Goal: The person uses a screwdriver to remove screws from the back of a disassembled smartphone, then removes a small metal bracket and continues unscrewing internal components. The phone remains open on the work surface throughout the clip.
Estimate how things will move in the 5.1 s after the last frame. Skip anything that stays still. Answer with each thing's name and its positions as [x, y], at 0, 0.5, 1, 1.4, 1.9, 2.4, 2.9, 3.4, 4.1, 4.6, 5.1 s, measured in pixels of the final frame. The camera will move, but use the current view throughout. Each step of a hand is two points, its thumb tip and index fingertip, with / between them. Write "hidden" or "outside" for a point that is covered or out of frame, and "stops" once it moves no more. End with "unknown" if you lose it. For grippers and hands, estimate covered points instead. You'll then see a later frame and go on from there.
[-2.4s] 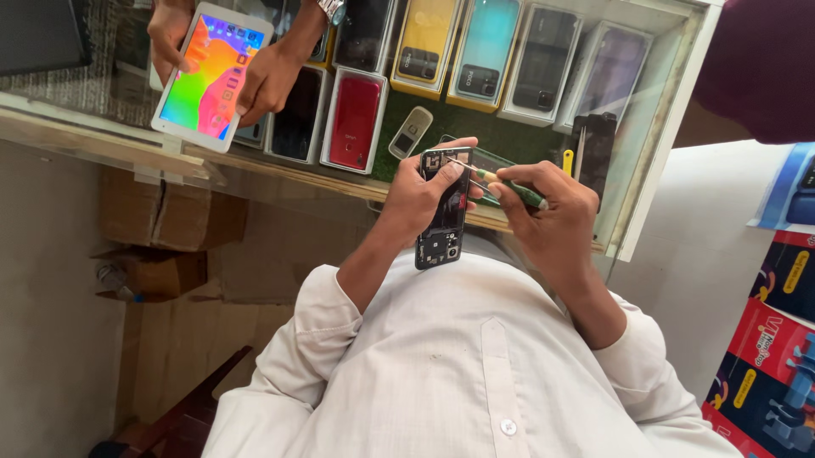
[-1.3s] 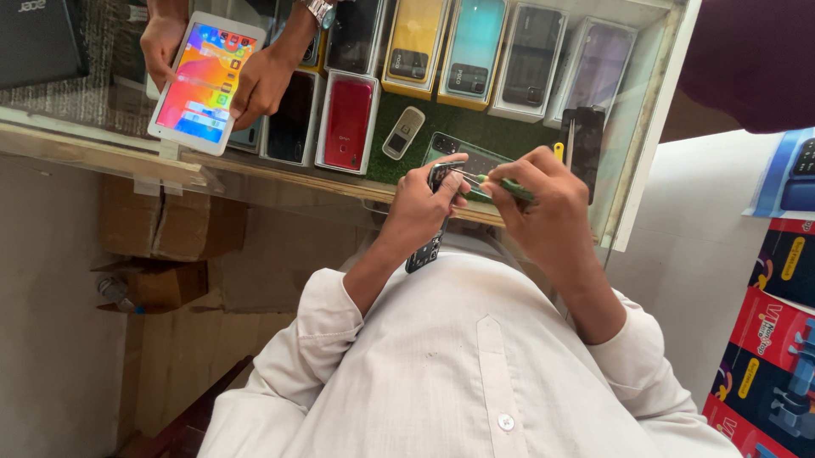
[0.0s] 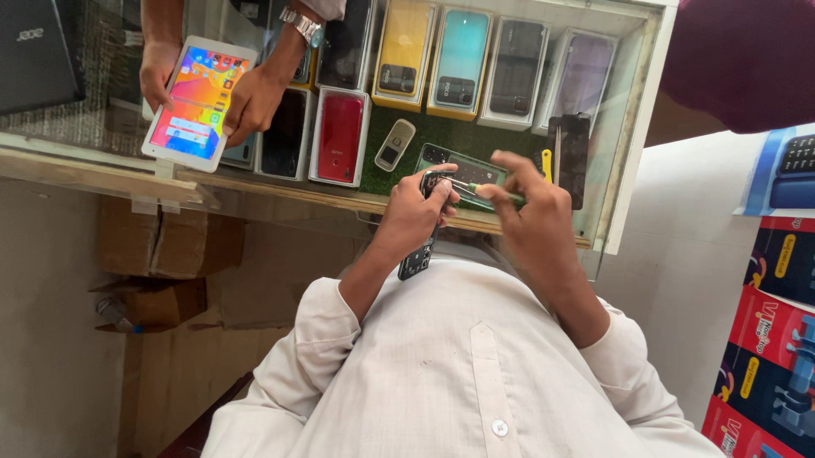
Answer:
opened black smartphone: [424, 226] [420, 218] [427, 213] [437, 220] [454, 192] [465, 223] [463, 256] [463, 260] [460, 249] stops
green-handled screwdriver: [486, 191] [483, 180] [491, 179] [517, 194] [547, 159] [508, 194] [522, 233] [528, 236] [517, 234] [528, 234] [524, 233]
left hand: [449, 182]/[458, 167] [445, 172]/[455, 159] [452, 168]/[461, 158] [460, 177]/[468, 167] [467, 170]/[492, 144] [476, 201]/[499, 192] [465, 241]/[487, 210] [477, 236]/[491, 212] [479, 215]/[487, 198] stops
right hand: [480, 189]/[492, 155] [479, 182]/[487, 161] [483, 179]/[493, 168] [509, 202]/[521, 186] [528, 166]/[534, 158] [503, 197]/[501, 179] [522, 236]/[524, 227] [526, 243]/[531, 231] [510, 236]/[517, 227] [519, 237]/[522, 226] [522, 233]/[522, 223]

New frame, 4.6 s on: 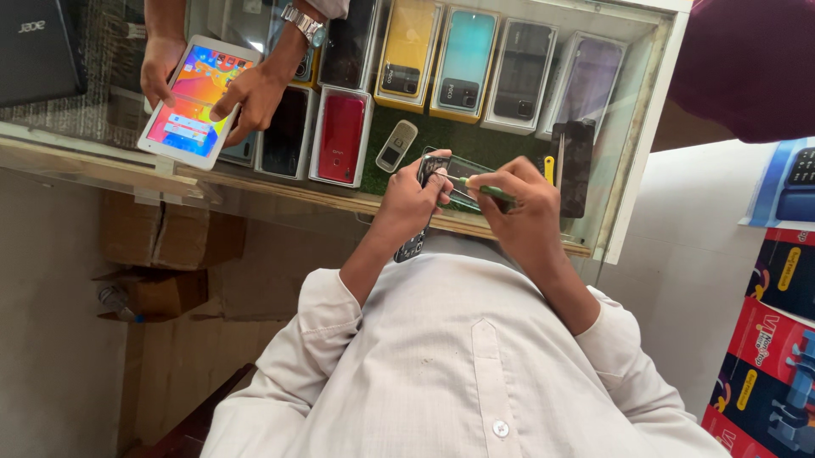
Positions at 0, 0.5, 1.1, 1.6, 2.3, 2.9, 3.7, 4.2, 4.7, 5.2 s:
opened black smartphone: [422, 210] [418, 209] [416, 205] [416, 201] [417, 198] [418, 197] [435, 179] [442, 174] [407, 184] [400, 182]
green-handled screwdriver: [481, 187] [478, 186] [480, 182] [480, 181] [478, 176] [485, 177] [473, 151] [477, 149] [481, 152] [499, 139]
left hand: [443, 173]/[451, 154] [441, 173]/[447, 153] [439, 171]/[446, 151] [440, 166]/[447, 144] [440, 164]/[447, 144] [444, 169]/[447, 151] [450, 165]/[453, 123] [457, 169]/[456, 121] [422, 162]/[426, 130] [396, 133]/[416, 123]
right hand: [472, 191]/[475, 178] [475, 187]/[477, 177] [477, 179]/[478, 166] [477, 179]/[476, 168] [477, 174]/[476, 167] [481, 184]/[488, 169] [453, 153]/[454, 147] [459, 157]/[464, 157] [473, 155]/[482, 153] [497, 144]/[493, 146]

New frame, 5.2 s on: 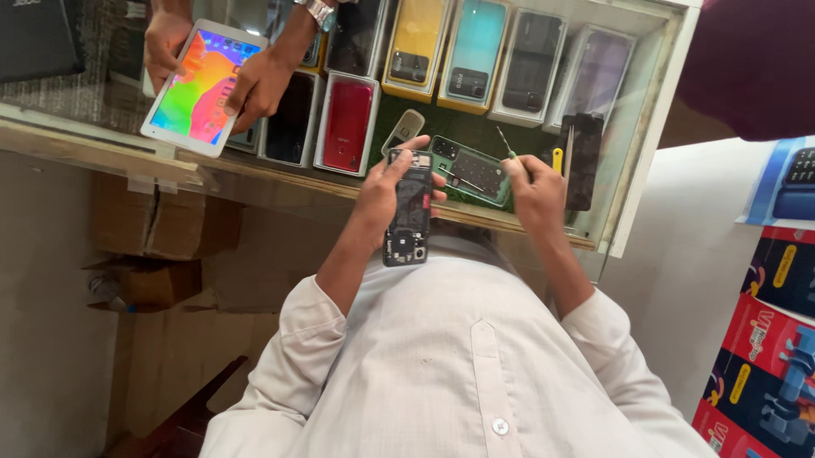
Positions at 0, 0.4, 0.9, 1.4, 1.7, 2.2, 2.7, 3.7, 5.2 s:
opened black smartphone: [409, 207] [423, 215] [419, 216] [422, 212] [428, 216] [438, 217] [436, 214] [423, 216] [427, 147]
green-handled screwdriver: [513, 156] [479, 192] [475, 190] [484, 188] [493, 193] [510, 191] [508, 185] [513, 173] [511, 98]
left hand: [406, 154]/[427, 142] [432, 165]/[453, 154] [439, 166]/[457, 157] [443, 161]/[463, 151] [450, 165]/[471, 153] [466, 164]/[484, 151] [465, 168]/[479, 156] [461, 159]/[475, 152] [463, 92]/[475, 90]
right hand: [512, 162]/[506, 164] [479, 201]/[487, 187] [472, 196]/[478, 181] [478, 194]/[486, 178] [487, 198]/[495, 182] [506, 192]/[516, 182] [510, 183]/[511, 183] [518, 169]/[521, 153] [506, 103]/[514, 88]

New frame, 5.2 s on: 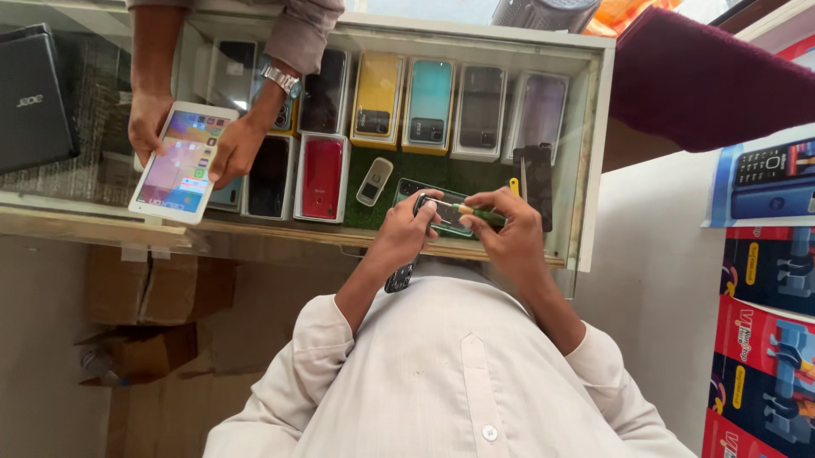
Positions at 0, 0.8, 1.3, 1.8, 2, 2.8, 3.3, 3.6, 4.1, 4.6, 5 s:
opened black smartphone: [410, 244] [408, 223] [420, 205] [425, 210] [426, 216] [420, 221] [421, 223] [417, 234] [420, 247] [420, 259] [421, 261]
green-handled screwdriver: [469, 210] [484, 201] [481, 208] [480, 195] [468, 195] [462, 192] [466, 193] [465, 204] [472, 222] [476, 232] [478, 235]
left hand: [433, 202]/[442, 197] [428, 194]/[436, 183] [423, 177]/[447, 176] [433, 196]/[450, 178] [442, 197]/[452, 184] [437, 199]/[444, 192] [439, 198]/[446, 196] [436, 210]/[441, 213] [440, 223]/[445, 226] [441, 232]/[445, 235] [442, 236]/[446, 239]
right hand: [465, 214]/[470, 201] [478, 205]/[485, 195] [478, 211]/[482, 208] [480, 198]/[486, 190] [464, 197]/[469, 188] [459, 193]/[462, 184] [463, 190]/[466, 186] [458, 205]/[467, 202] [473, 219]/[472, 208] [477, 234]/[476, 217] [478, 232]/[476, 223]

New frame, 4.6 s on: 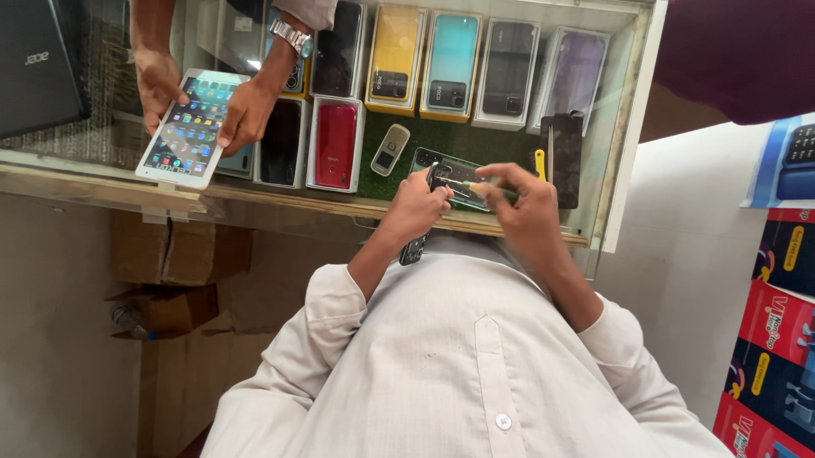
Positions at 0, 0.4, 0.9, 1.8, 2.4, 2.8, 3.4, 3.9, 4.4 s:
opened black smartphone: [420, 216] [421, 218] [420, 216] [423, 217] [432, 199] [434, 197] [439, 197] [431, 198] [425, 203]
green-handled screwdriver: [480, 187] [482, 191] [477, 191] [487, 193] [502, 201] [514, 198] [507, 201] [526, 196] [526, 182]
left hand: [444, 188]/[449, 191] [444, 192]/[449, 195] [443, 191]/[449, 194] [446, 190]/[451, 192] [439, 177]/[460, 163] [444, 173]/[459, 158] [445, 176]/[469, 163] [438, 179]/[458, 160] [391, 135]/[454, 147]
right hand: [480, 188]/[481, 170] [481, 187]/[480, 176] [477, 192]/[478, 179] [482, 200]/[491, 187] [498, 205]/[505, 199] [513, 201]/[519, 198] [505, 202]/[509, 202] [525, 198]/[531, 193] [523, 191]/[532, 176]

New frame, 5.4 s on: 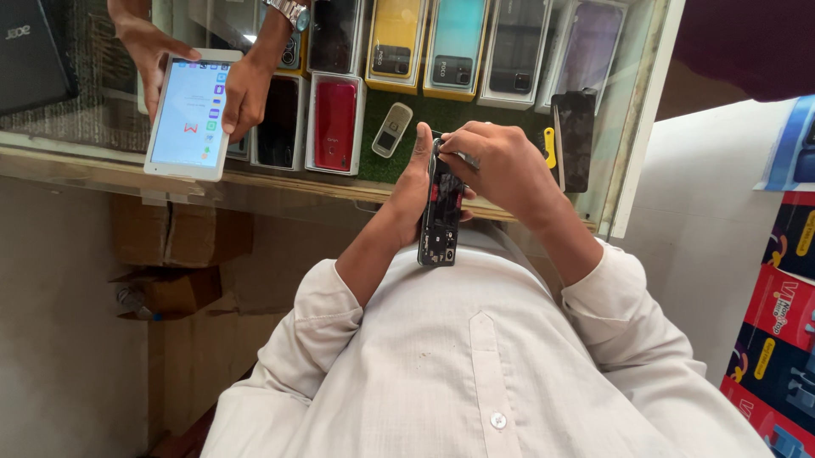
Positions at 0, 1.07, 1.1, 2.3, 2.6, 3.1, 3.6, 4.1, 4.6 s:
opened black smartphone: [442, 201] [439, 195] [439, 195] [424, 184] [423, 188] [424, 195] [426, 198] [425, 206] [424, 214]
left hand: [417, 128]/[470, 159] [421, 122]/[466, 159] [421, 121]/[466, 159] [378, 96]/[464, 134] [374, 95]/[469, 105] [376, 106]/[468, 104] [380, 113]/[471, 105] [392, 119]/[464, 106] [396, 134]/[464, 162]
right hand: [444, 159]/[445, 147] [443, 142]/[446, 135] [443, 141]/[445, 133] [460, 123]/[459, 116] [466, 134]/[461, 120] [464, 142]/[460, 127] [465, 143]/[464, 128] [435, 147]/[446, 138] [427, 159]/[435, 146]

